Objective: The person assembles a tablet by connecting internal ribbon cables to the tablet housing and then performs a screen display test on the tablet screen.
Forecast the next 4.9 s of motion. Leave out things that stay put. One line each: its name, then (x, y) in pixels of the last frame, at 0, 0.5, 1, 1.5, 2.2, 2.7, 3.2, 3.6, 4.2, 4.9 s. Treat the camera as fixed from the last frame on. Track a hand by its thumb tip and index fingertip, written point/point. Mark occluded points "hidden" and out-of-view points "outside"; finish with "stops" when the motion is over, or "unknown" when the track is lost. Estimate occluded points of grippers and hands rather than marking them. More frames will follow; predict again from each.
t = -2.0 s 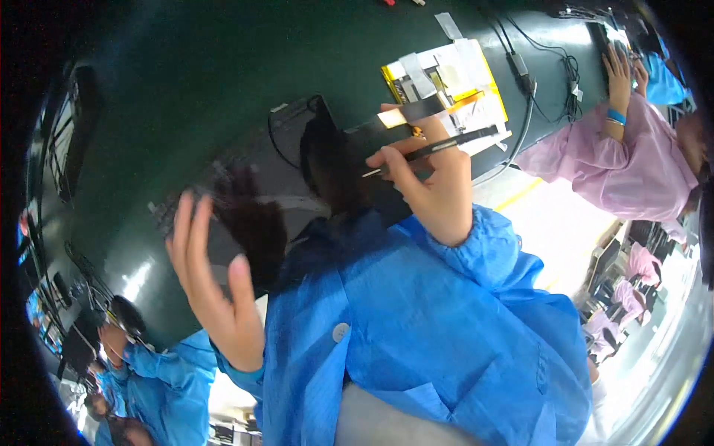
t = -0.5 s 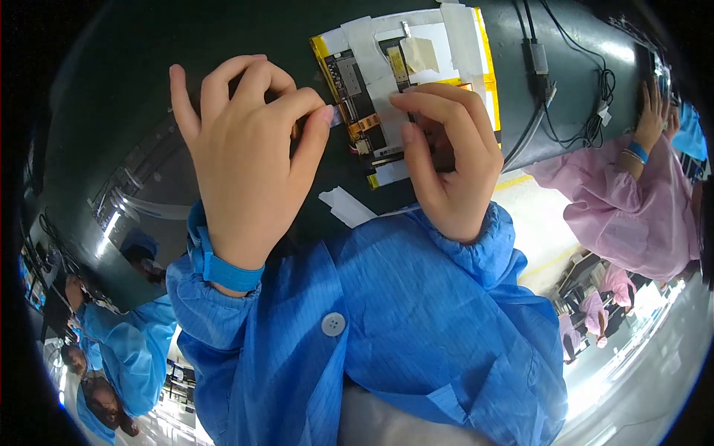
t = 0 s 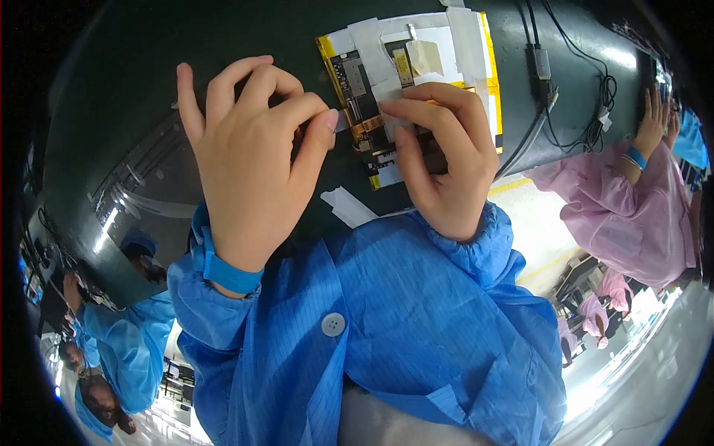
left hand: (325, 114)/(307, 124) (325, 111)/(310, 109) (321, 114)/(309, 111) (326, 111)/(315, 106) (328, 187)/(323, 192) (374, 175)/(387, 154) (336, 132)/(336, 124) (334, 128)/(331, 123) (333, 131)/(331, 126) (332, 137)/(329, 131)
right hand: (400, 132)/(393, 111) (408, 127)/(394, 110) (388, 136)/(379, 117) (379, 146)/(356, 120) (433, 171)/(436, 157) (406, 143)/(416, 152) (410, 127)/(417, 111) (392, 150)/(387, 126) (388, 162)/(379, 131) (393, 172)/(380, 134)

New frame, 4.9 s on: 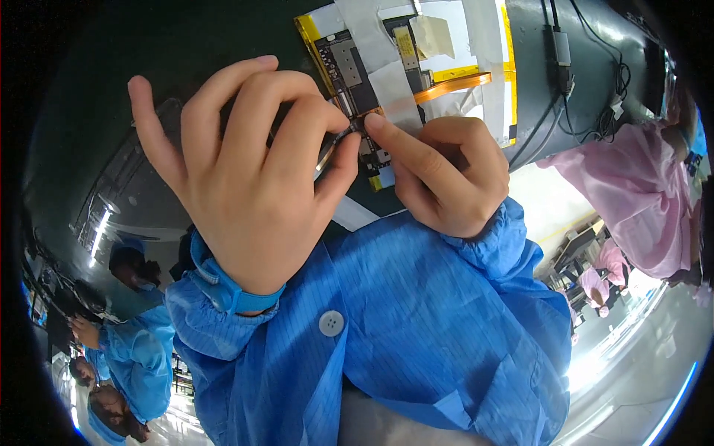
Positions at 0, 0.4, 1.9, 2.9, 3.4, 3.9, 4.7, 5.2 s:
left hand: (322, 132)/(318, 128) (319, 133)/(321, 127) (263, 294)/(244, 271) (164, 302)/(117, 283) (110, 288)/(80, 282) (101, 279)/(80, 269) (103, 274)/(81, 264) (202, 196)/(154, 134)
right hand: (395, 167)/(380, 128) (397, 166)/(374, 127) (465, 42)/(437, 8) (533, 82)/(525, 34) (491, 54)/(480, 10) (452, 45)/(423, 18) (446, 41)/(427, 12) (401, 62)/(349, 90)

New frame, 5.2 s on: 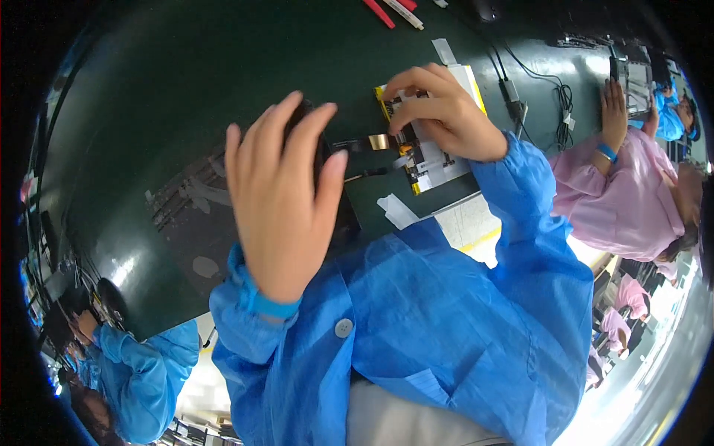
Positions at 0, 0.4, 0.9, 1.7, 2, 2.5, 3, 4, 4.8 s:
black tablet screen assembly with ribbon cables: (223, 212) (223, 212) (223, 212) (223, 212) (223, 212) (223, 212) (184, 217) (211, 95) (222, 78)
left hand: (335, 159)/(321, 117) (367, 142)/(353, 145) (374, 141)/(361, 127) (398, 149)/(396, 151) (393, 162)/(382, 163) (272, 245)/(234, 197) (167, 254)/(138, 242) (144, 171)/(144, 134) (197, 122)/(186, 100)
right hand: (426, 117)/(403, 130) (410, 117)/(403, 136) (409, 115)/(401, 121) (435, 173)/(422, 152) (430, 180)/(419, 156) (399, 203)/(385, 169) (300, 235)/(267, 174) (293, 70)/(309, 49) (282, 78)/(303, 62)

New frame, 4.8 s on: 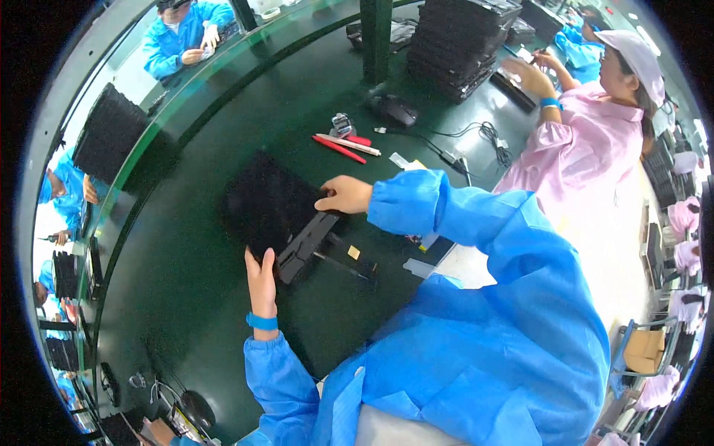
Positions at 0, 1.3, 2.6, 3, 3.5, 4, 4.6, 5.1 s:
black tablet screen assembly with ribbon cables: (279, 217) (211, 278) stops
black tablet screen assembly with ribbon cables: hidden (476, 2) (524, 55) (370, 215) (269, 325) (263, 331) (263, 331) (257, 334)
left hand: (269, 248)/(253, 237) (438, 120)/(389, 88) (510, 87)/(455, 47) (304, 312)/(286, 262) (232, 403)/(224, 375) (250, 336)/(241, 330) (186, 376)/(191, 353) (206, 367)/(205, 356)
right hand: (317, 211)/(325, 199) (527, 4)/(520, 10) (599, 90)/(612, 78) (515, 196)/(511, 175) (345, 321)/(333, 284) (311, 324)/(275, 299) (300, 308)/(275, 293) (301, 307)/(289, 301)

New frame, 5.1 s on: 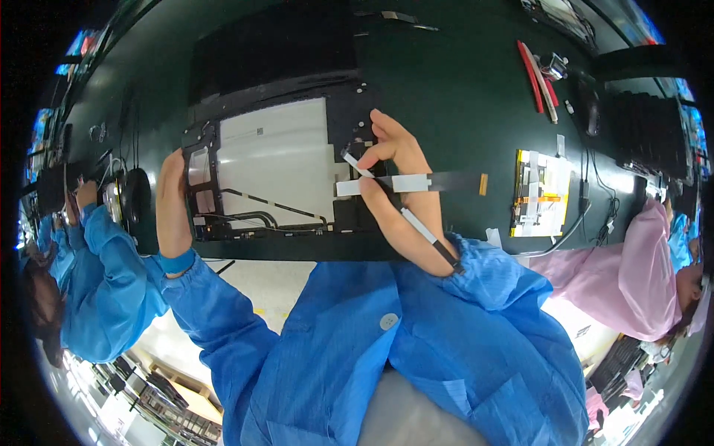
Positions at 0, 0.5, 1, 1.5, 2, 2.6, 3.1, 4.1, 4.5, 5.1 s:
black tablet screen assembly with ribbon cables: (279, 165) (275, 162) (227, 182) (216, 189) (307, 183) (423, 208) (426, 204) (405, 202) (391, 191) (391, 191)
black tablet screen assembly with ribbon cables: hidden hidden hidden hidden hidden (271, 176) (271, 176) (271, 176) (271, 176) (217, 180)
left hand: (180, 163)/(187, 147) (175, 170)/(181, 151) (146, 179)/(150, 162) (117, 181)/(123, 168) (67, 257)/(64, 206) (320, 129)/(348, 131) (325, 142)/(322, 115) (315, 191)/(307, 151) (227, 193)/(205, 169) (156, 203)/(160, 192)
right hand: (371, 182)/(366, 165) (366, 193)/(364, 169) (294, 209)/(279, 179) (295, 228)/(279, 206) (417, 291)/(400, 270) (511, 279)/(500, 265) (549, 241)/(509, 242) (512, 221)/(493, 214) (454, 251)/(445, 213) (258, 229)/(256, 195)

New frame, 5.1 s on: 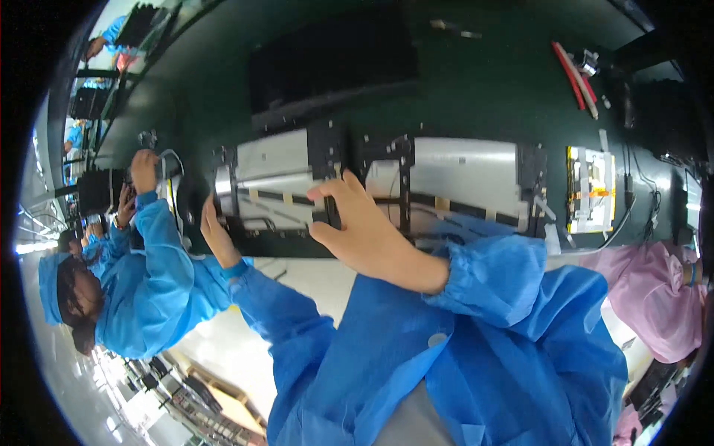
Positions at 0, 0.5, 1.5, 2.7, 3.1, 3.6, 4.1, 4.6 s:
black tablet screen assembly with ribbon cables: (452, 187) (452, 187) (452, 187) (445, 198) (472, 179) (539, 274) (486, 192) (516, 188)
black tablet screen assembly with ribbon cables: (279, 181) (305, 66) (287, 73) (287, 73) (287, 73) (287, 73) (287, 73) hidden
left hand: (210, 205)/(214, 195) (211, 120)/(222, 104) (442, 196)/(431, 193) (320, 148)/(333, 135) (181, 246)/(174, 178) (332, 416)/(342, 419) (376, 255)/(383, 224) (584, 187)/(579, 180)
right hand: (322, 228)/(321, 195) (380, 53)/(385, 40) (536, 282)/(539, 248) (533, 237)/(544, 188) (546, 295)/(533, 272) (582, 247)/(587, 193) (545, 201)/(547, 193) (564, 217)/(577, 200)

